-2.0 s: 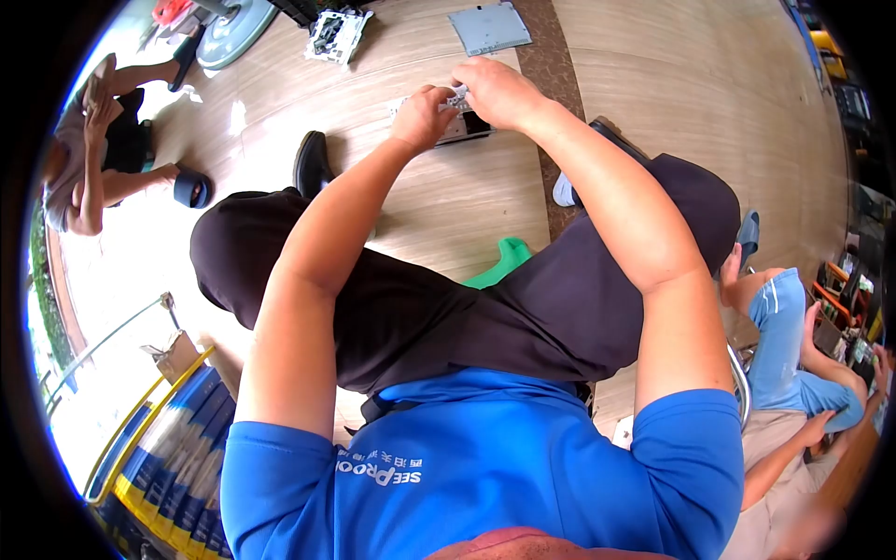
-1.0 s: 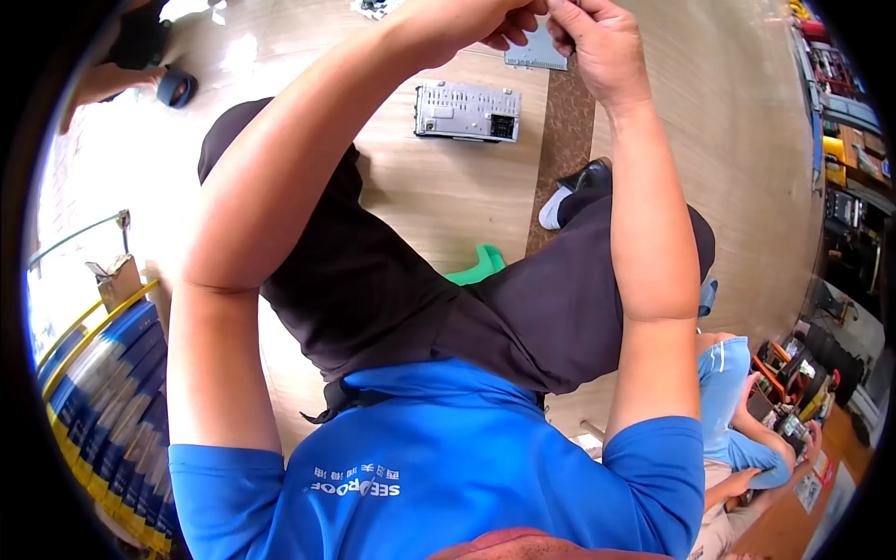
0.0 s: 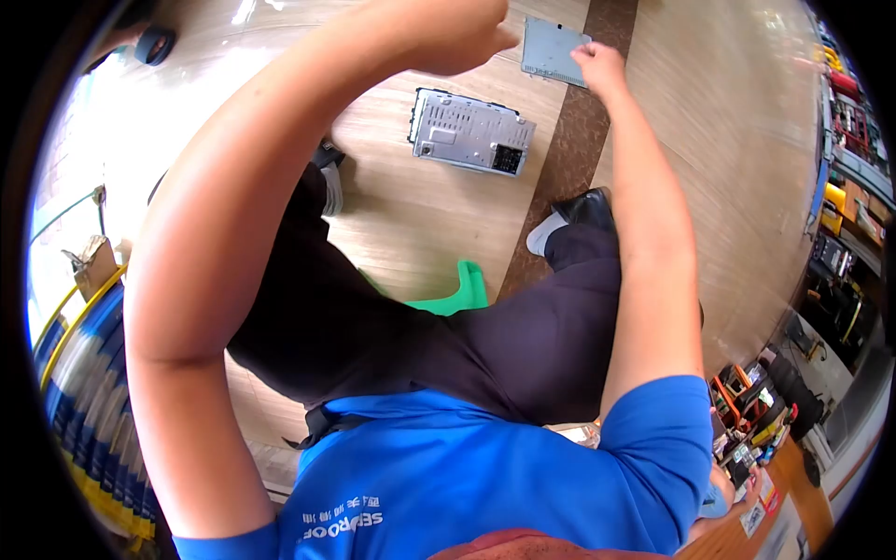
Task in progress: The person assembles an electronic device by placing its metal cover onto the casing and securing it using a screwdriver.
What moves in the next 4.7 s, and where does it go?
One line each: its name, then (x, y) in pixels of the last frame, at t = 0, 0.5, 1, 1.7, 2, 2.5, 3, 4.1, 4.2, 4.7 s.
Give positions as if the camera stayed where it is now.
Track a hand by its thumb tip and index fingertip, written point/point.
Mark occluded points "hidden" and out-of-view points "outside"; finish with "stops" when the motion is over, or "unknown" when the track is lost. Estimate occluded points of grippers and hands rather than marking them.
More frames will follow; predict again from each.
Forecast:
small thin screwdriver: (588, 48) (551, 63) (555, 59) (556, 49) (557, 49) (552, 53) (541, 47) (615, 72) (634, 111) (676, 124)
left hand: (512, 26)/(477, 26) (486, 144)/(481, 120) (479, 147)/(475, 121) (466, 153)/(466, 122) (464, 151)/(463, 121) (467, 150)/(466, 120) (471, 150)/(465, 122) (566, 43)/(563, 85) (590, 76)/(581, 115) (628, 72)/(629, 106)
right hand: (572, 45)/(575, 48) (543, 67)/(545, 68) (545, 60)/(548, 61) (551, 56)/(555, 58) (551, 56)/(554, 56) (543, 56)/(547, 57) (538, 53)/(542, 56) (574, 89)/(578, 80) (589, 118)/(593, 112) (659, 124)/(665, 110)

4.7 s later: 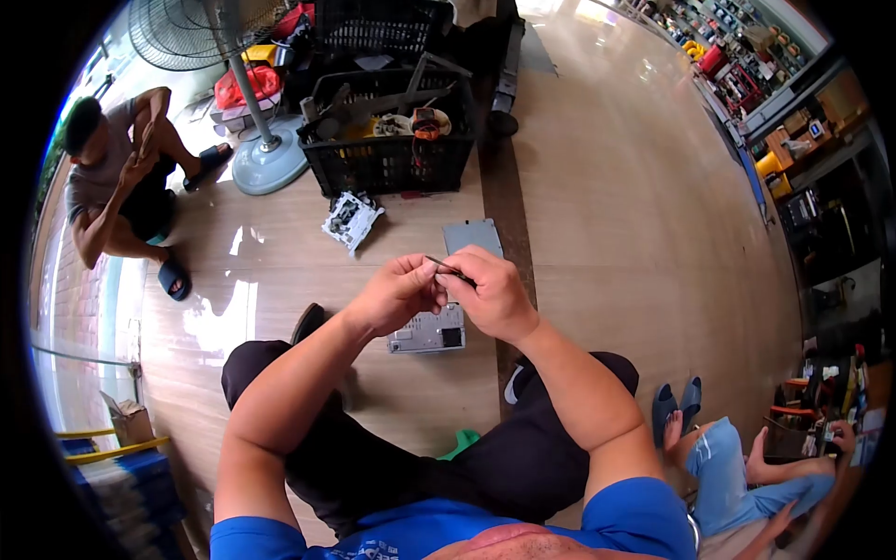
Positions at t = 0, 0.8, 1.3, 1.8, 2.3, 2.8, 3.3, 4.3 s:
small thin screwdriver: (454, 272) (450, 273) (439, 271) (442, 320) (438, 322) hidden hidden (464, 320)
left hand: (430, 262)/(443, 275) (424, 259)/(438, 273) (427, 270)/(433, 288) (398, 343)/(395, 337) (374, 362)/(385, 352) (370, 366)/(385, 339) (368, 365)/(386, 340) (413, 346)/(426, 330)
right hand: (445, 278)/(444, 270) (439, 275)/(443, 269) (430, 284)/(431, 278) (442, 329)/(445, 327) (440, 331)/(443, 326) (438, 330)/(442, 325) (440, 329)/(449, 318) (465, 321)/(461, 317)

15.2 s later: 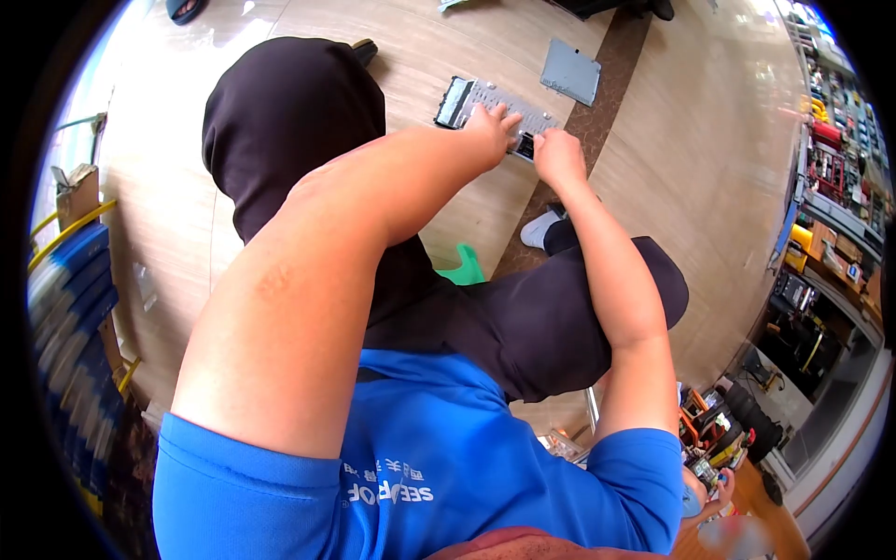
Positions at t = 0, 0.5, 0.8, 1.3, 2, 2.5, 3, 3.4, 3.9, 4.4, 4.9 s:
silver metal car stereo casing: (496, 119) (495, 117) (496, 118) (495, 119) (497, 120) (496, 118) (513, 120) (515, 123) (515, 121) (511, 119) (508, 118)
left hand: (491, 152)/(515, 139) (492, 153)/(513, 139) (489, 153)/(513, 138) (488, 153)/(511, 140) (486, 153)/(511, 140) (484, 153)/(512, 139) (482, 150)/(510, 139) (483, 148)/(511, 138) (490, 145)/(514, 136) (511, 132)/(520, 124) (515, 128)/(516, 128)
right hand: (539, 135)/(544, 142) (537, 141)/(544, 144) (538, 137)/(546, 141) (540, 140)/(541, 141) (539, 140)/(543, 141) (535, 140)/(540, 140) (537, 142)/(536, 140) (534, 149)/(532, 144) (538, 137)/(538, 127) (552, 137)/(551, 126) (550, 135)/(545, 124)

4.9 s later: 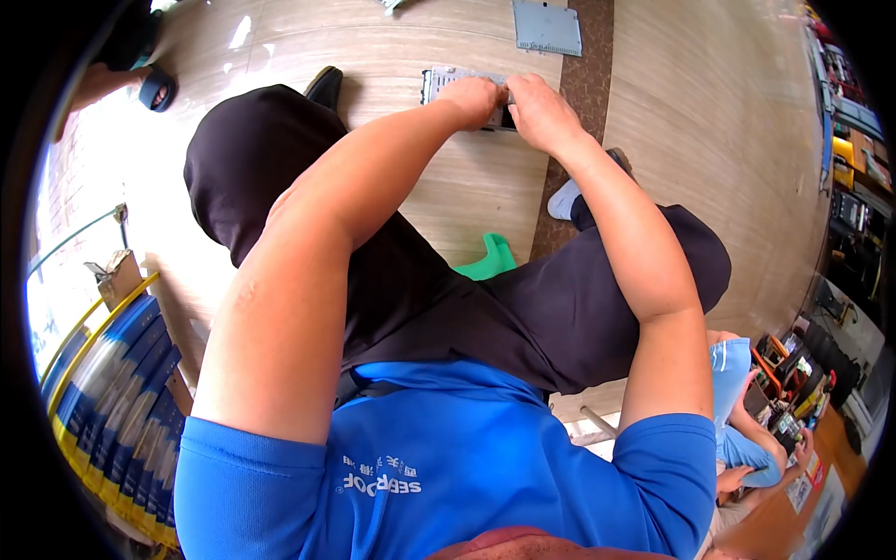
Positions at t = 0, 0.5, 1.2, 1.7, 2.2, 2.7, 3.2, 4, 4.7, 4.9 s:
small thin screwdriver: hidden hidden hidden hidden hidden (544, 114) (574, 35) outside (548, 25) (537, 25)
left hand: (489, 105)/(493, 104) (491, 105)/(495, 104) (486, 105)/(492, 102) (493, 104)/(493, 101) (500, 106)/(499, 99) (506, 92)/(498, 89) (530, 32)/(531, 46) outside (435, 31)/(456, 7) (431, 35)/(452, 13)
right hand: (519, 101)/(510, 90) (521, 103)/(515, 94) (522, 107)/(523, 103) (527, 106)/(523, 102) (540, 109)/(537, 108) (560, 132)/(560, 128) (547, 41)/(546, 42) outside (537, 35)/(543, 37) (530, 34)/(537, 35)

